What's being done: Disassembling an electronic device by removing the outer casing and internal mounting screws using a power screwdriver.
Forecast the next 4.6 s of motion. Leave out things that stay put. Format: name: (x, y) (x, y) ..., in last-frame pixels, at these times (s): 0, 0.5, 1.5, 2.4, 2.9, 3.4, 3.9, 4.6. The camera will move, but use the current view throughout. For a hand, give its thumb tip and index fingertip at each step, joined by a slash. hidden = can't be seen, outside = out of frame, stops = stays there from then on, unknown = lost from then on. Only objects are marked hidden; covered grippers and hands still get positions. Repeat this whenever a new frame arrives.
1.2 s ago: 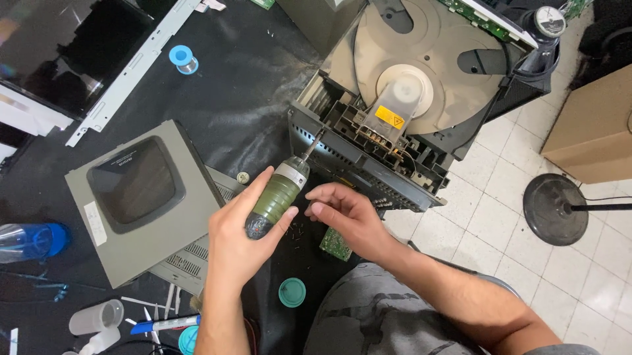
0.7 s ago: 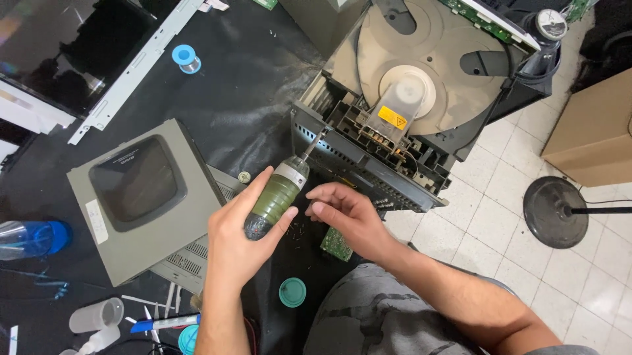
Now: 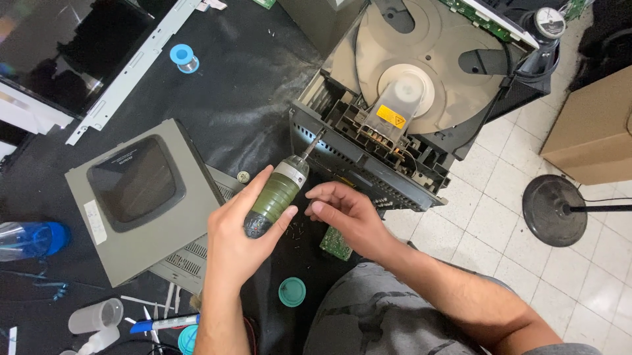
green power screwdriver: (276, 195) (268, 208) (255, 251) (259, 254) (261, 253) (242, 248) (257, 254) (260, 253)
left hand: (291, 209)/(270, 169) (284, 223)/(261, 182) (261, 260)/(244, 239) (276, 267)/(243, 242) (276, 265)/(246, 243) (250, 256)/(229, 245) (273, 263)/(242, 245) (316, 214)/(295, 204)
right hand: (317, 207)/(309, 197) (310, 225)/(306, 208) (336, 132)/(333, 150) (327, 135)/(333, 138) (321, 145)/(332, 131) (322, 137)/(331, 144) (310, 229)/(310, 230) (451, 205)/(464, 206)

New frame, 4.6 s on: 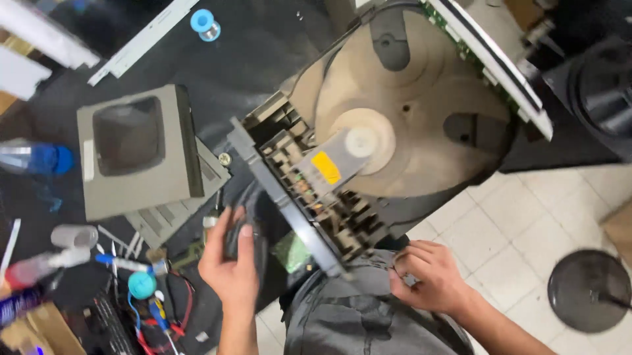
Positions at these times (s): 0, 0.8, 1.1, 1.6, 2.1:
opened stereo unit with CD carousel: (370, 148) (376, 140) (373, 142) (361, 137) (363, 130)
left hand: (244, 228)/(229, 211) (299, 77)/(270, 95) (300, 90)/(283, 96) (281, 103)/(281, 108) (267, 82)/(277, 91)
right hand: (391, 269)/(403, 276) (397, 233)/(391, 241) (391, 223)/(416, 249) (395, 217)/(395, 243) (407, 205)/(385, 224)

